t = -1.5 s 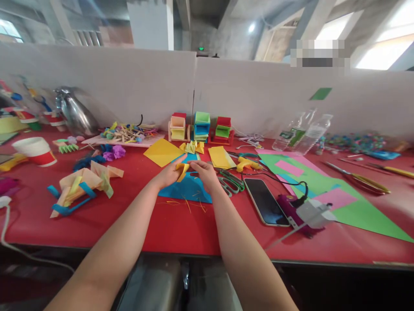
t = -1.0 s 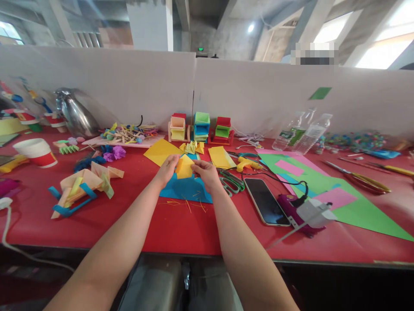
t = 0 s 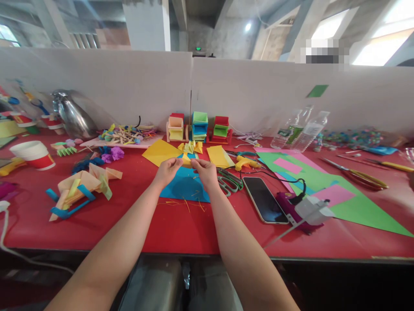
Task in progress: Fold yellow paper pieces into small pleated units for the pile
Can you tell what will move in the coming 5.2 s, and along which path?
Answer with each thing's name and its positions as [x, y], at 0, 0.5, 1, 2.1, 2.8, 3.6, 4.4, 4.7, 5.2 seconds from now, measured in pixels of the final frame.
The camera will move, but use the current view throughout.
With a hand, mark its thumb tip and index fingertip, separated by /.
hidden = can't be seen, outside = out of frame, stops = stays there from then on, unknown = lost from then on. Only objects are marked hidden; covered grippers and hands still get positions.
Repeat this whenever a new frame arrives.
left hand: [184, 160]/[184, 168] [183, 162]/[180, 169] [186, 164]/[185, 166] [187, 160]/[187, 162] [178, 151]/[182, 158] [181, 158]/[183, 158] [189, 158]/[190, 159] stops

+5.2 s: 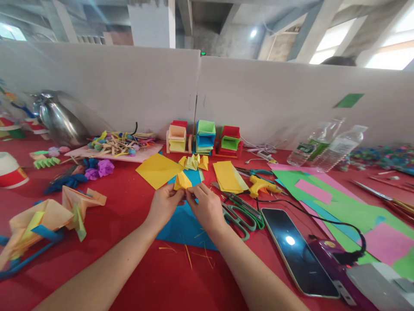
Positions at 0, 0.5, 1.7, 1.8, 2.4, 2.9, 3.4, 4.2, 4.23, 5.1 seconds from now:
small folded yellow paper: [182, 181] [182, 181] [179, 181] [180, 181] [181, 182] [185, 181] [191, 199] [187, 190] stops
left hand: [188, 189]/[189, 187] [189, 191]/[188, 187] [187, 190]/[185, 187] [187, 191]/[186, 188] [188, 192]/[187, 189] [187, 190]/[187, 191] [190, 196]/[192, 199] [183, 187]/[182, 185] [183, 187]/[182, 185] [185, 188]/[184, 191]
right hand: [189, 191]/[187, 195] [190, 192]/[185, 192] [188, 192]/[190, 196] [189, 193]/[190, 197] [189, 194]/[189, 196] [190, 191]/[187, 191] [194, 189]/[189, 189] [193, 187]/[187, 182] stops

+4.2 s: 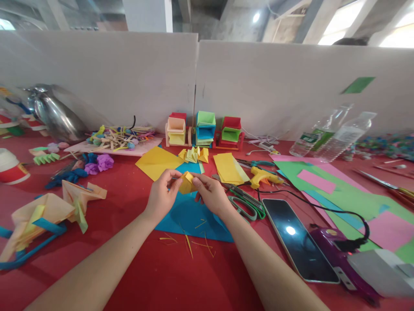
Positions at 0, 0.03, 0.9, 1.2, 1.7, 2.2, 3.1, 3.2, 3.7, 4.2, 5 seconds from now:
small folded yellow paper: [187, 182] [187, 182] [189, 181] [188, 183] [188, 187] [189, 187] [187, 189] [187, 190] [188, 190] [191, 192] [194, 191]
left hand: [183, 179]/[182, 177] [183, 179]/[182, 177] [185, 180]/[184, 183] [185, 180]/[185, 183] [185, 183]/[182, 178] [186, 185]/[186, 183] [185, 184]/[187, 184] [186, 185]/[187, 185] [185, 181]/[183, 178] [188, 184]/[191, 187] [190, 186]/[191, 185]
right hand: [193, 179]/[187, 174] [193, 179]/[187, 174] [192, 180]/[186, 176] [191, 183]/[184, 180] [190, 184]/[185, 181] [192, 182]/[190, 178] [192, 185]/[190, 184] [193, 185]/[191, 186] [194, 183]/[194, 183] [194, 185]/[191, 182] [197, 181]/[196, 173]

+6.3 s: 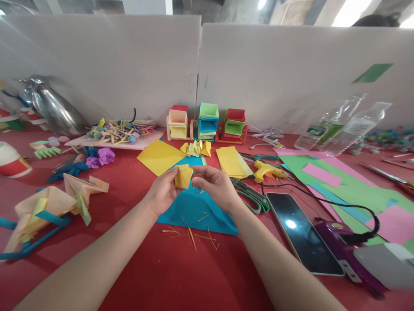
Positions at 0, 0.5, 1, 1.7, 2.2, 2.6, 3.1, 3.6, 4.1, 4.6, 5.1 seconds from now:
small folded yellow paper: [184, 176] [184, 180] [184, 182] [190, 180] [199, 175] [199, 175] [199, 176] [198, 176] [194, 174] [189, 171] [188, 174]
left hand: [178, 167]/[185, 166] [181, 167]/[185, 170] [181, 166]/[185, 173] [186, 168]/[193, 175] [197, 182]/[200, 172] [197, 183]/[200, 170] [195, 182]/[198, 172] [197, 181]/[198, 172] [193, 178]/[193, 174] [186, 176]/[193, 177] [187, 174]/[193, 176]
right hand: [193, 179]/[191, 168] [192, 181]/[192, 174] [190, 185]/[188, 180] [189, 187]/[192, 188] [195, 180]/[200, 186] [196, 180]/[196, 180] [196, 179]/[196, 180] [196, 178]/[198, 180] [197, 179]/[198, 168] [201, 177]/[194, 166] [197, 181]/[186, 169]

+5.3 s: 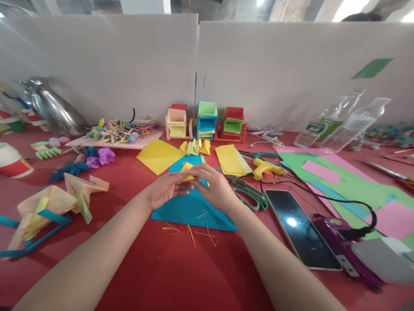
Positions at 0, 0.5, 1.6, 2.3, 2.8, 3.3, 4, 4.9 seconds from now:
small folded yellow paper: [188, 172] [191, 176] [190, 173] [193, 176] [193, 177] [196, 178] [192, 173] [192, 175]
left hand: [186, 173]/[192, 175] [186, 169]/[199, 178] [188, 173]/[185, 169] [188, 173]/[188, 170] [188, 173]/[185, 170] [191, 173]/[193, 171] [184, 168]/[185, 167] [188, 170]/[190, 169]
right hand: [195, 180]/[182, 173] [195, 177]/[191, 176] [195, 174]/[194, 169] [196, 173]/[191, 170] [195, 174]/[190, 171] [196, 173]/[193, 172] [198, 170]/[198, 157] [197, 171]/[196, 156]

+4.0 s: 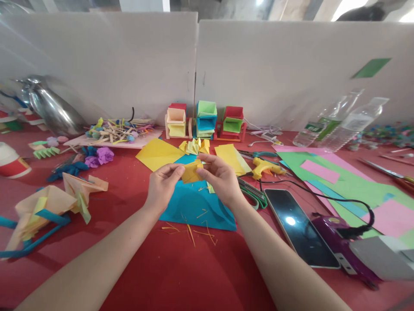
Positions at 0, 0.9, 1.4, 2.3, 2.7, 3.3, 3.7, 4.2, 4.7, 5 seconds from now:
small folded yellow paper: [191, 172] [192, 174] [193, 176] [190, 176] [192, 176] [193, 182] [196, 181] [202, 182] [206, 185] [196, 179]
left hand: [184, 167]/[184, 166] [188, 169]/[190, 169] [191, 171]/[192, 173] [185, 169]/[183, 168] [188, 172]/[186, 172] [191, 174]/[185, 172] [194, 177]/[194, 180] [195, 177]/[195, 183] [197, 179]/[196, 174] [197, 177]/[195, 180]
right hand: [198, 170]/[198, 156] [197, 170]/[196, 156] [198, 169]/[194, 164] [197, 169]/[194, 163] [198, 169]/[192, 165] [195, 172]/[192, 170] [196, 170]/[195, 170] [200, 168]/[201, 173] [202, 171]/[203, 174] [198, 172]/[197, 169]

